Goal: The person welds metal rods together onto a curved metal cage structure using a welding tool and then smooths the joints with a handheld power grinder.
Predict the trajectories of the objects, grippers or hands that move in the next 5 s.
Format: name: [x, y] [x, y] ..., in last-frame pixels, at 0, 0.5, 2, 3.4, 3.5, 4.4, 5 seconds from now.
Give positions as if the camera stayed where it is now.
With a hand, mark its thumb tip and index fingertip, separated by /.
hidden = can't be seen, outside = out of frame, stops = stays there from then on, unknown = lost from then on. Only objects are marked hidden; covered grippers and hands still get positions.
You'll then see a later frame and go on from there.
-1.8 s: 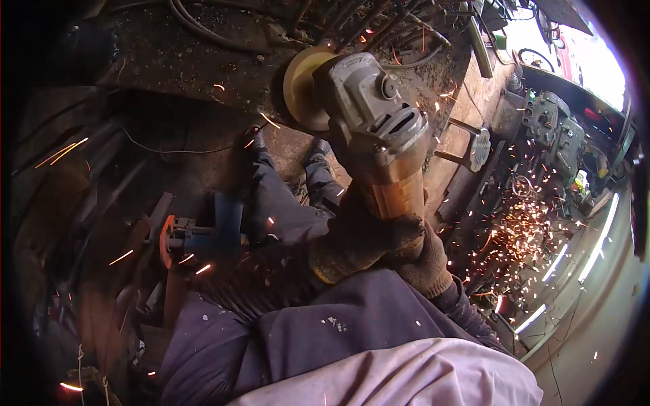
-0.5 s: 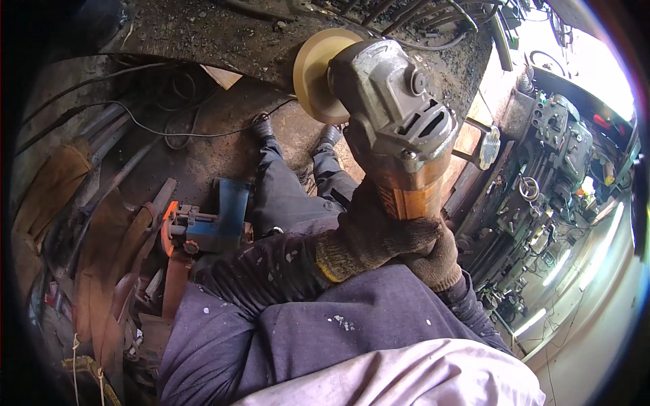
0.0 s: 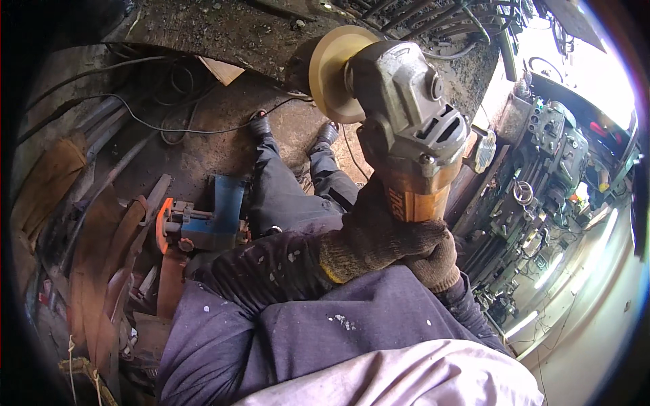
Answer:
orange angle grinder: [409, 160] [408, 158] [403, 153] [403, 147] [405, 148] [410, 137] [413, 135]
left hand: [440, 234]/[420, 175] [433, 229]/[418, 178] [435, 227]/[413, 170] [440, 219]/[421, 166] [443, 222]/[422, 166] [455, 215]/[428, 154] [453, 211]/[431, 155]
right hand: [392, 257]/[413, 206] [394, 250]/[409, 208] [397, 248]/[410, 205] [391, 248]/[407, 207] [393, 250]/[409, 209] [395, 246]/[410, 202] [397, 244]/[414, 202]

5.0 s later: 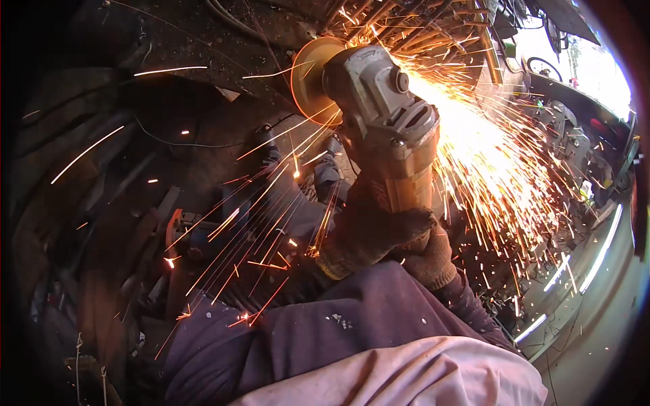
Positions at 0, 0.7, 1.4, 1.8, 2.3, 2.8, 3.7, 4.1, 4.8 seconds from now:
orange angle grinder: [396, 148] [393, 173] [417, 176] [429, 169] [431, 165] [431, 163] [427, 157] stops
left hand: [428, 217]/[411, 166] [430, 242]/[412, 186] [441, 238]/[426, 191] [452, 234]/[430, 180] [449, 231]/[420, 178] [453, 230]/[425, 177] [453, 226]/[431, 182] [456, 227]/[430, 174] [457, 222]/[435, 179]
right hand: [387, 250]/[403, 210] [392, 257]/[407, 211] [409, 259]/[424, 219] [408, 256]/[426, 214] [413, 256]/[431, 216] [411, 258]/[433, 213] [418, 258]/[431, 216] [417, 256]/[432, 213] [417, 256]/[432, 211]

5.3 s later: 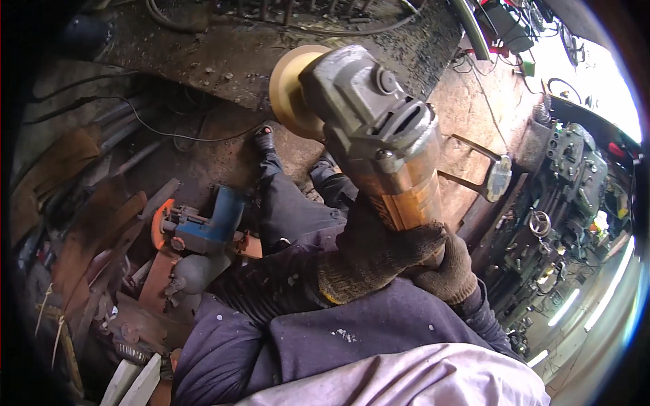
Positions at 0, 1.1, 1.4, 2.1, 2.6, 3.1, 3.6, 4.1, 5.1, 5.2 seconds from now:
orange angle grinder: [394, 162] [388, 149] [389, 146] [390, 145] [377, 140] [388, 141] [394, 139] [415, 166] [478, 110] [497, 104]
left hand: [436, 237]/[417, 179] [426, 230]/[404, 166] [425, 226]/[403, 164] [426, 223]/[399, 160] [416, 206]/[405, 167] [423, 211]/[412, 167] [430, 209]/[417, 166] [460, 241]/[445, 195] [530, 194]/[502, 141] [540, 185]/[520, 131]
right hand: [400, 272]/[413, 224] [389, 280]/[414, 225] [385, 275]/[407, 228] [385, 277]/[413, 217] [377, 268]/[398, 219] [383, 267]/[403, 218] [395, 268]/[415, 215] [417, 275]/[433, 222] [474, 224]/[482, 169] [523, 225]/[502, 160]

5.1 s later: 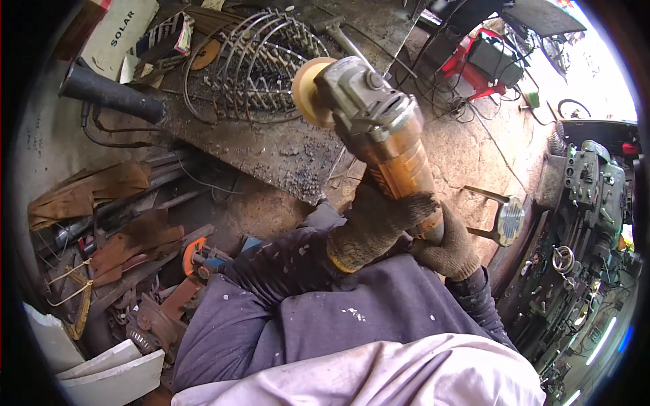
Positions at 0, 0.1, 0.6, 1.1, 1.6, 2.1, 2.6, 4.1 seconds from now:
orange angle grinder: [386, 147] [381, 137] [352, 114] [381, 114] [386, 52] [379, 34] [380, 22] [379, 34]
metal-handled hammer: [345, 43] [345, 43] [361, 41] outside outside outside outside outside
left hand: [431, 201]/[407, 165] [432, 188]/[414, 151] [425, 121]/[354, 97] [437, 112]/[361, 93] [439, 53]/[387, 50] [423, 36]/[394, 37] [417, 10]/[401, 13] [402, 32]/[385, 36]
right hand: [412, 246]/[422, 199] [435, 232]/[423, 183] [355, 103]/[352, 68] [436, 45]/[409, 4] outside [420, 2]/outside [454, 65]/[430, 43] [457, 51]/[424, 24]

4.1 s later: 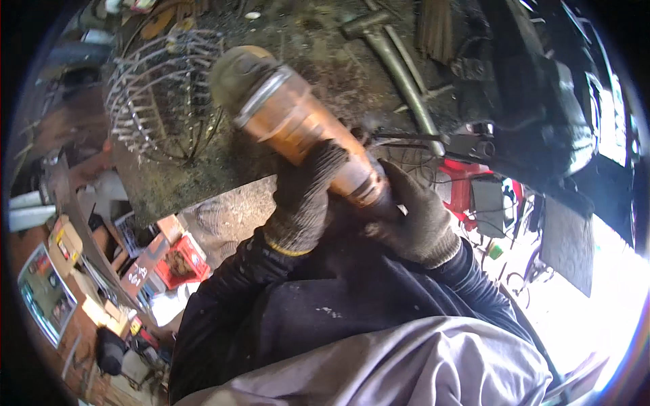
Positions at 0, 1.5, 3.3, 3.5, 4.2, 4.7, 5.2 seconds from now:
orange angle grinder: [303, 130] [333, 86] [334, 84] [334, 92] [341, 87] stops
left hand: [329, 152]/[318, 133] [372, 109]/[350, 96] [360, 103]/[346, 89] [363, 108]/[349, 98] [361, 104]/[344, 94] [369, 109]/[346, 94] [364, 106]/[341, 91]
right hand: [364, 231]/[387, 158] [395, 185]/[403, 119] [394, 184]/[396, 126] [402, 186]/[399, 127] [402, 181]/[404, 126] [402, 181]/[404, 131] [405, 178]/[405, 124]

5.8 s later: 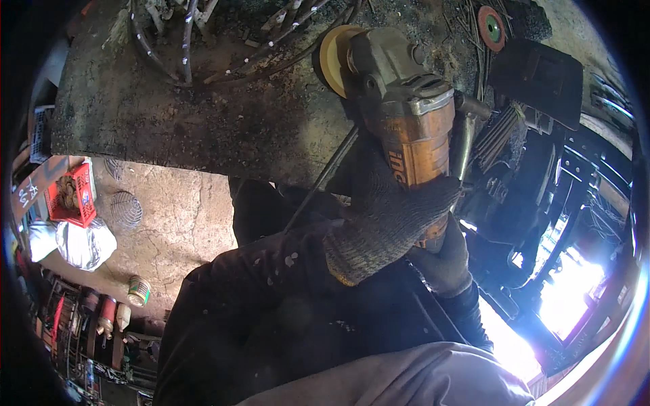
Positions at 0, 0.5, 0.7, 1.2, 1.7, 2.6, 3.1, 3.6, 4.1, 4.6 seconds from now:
orange angle grinder: [411, 134] [425, 150] [445, 152] [540, 146] hidden [71, 63] stops
small white chalk piece: hidden hidden hidden hidden outside outside outside [303, 29] [292, 26] [344, 50]
left hand: [443, 182]/[422, 151] [456, 207]/[434, 151] [470, 218]/[434, 155] [528, 290]/[538, 183] unknown
right hand: [407, 250]/[424, 197] [397, 261]/[421, 212] [399, 266]/[428, 207] [457, 307]/[434, 190] [408, 176]/[392, 103] outside outside [351, 36]/[347, 30] [332, 30]/[333, 28] [401, 66]/[386, 61]

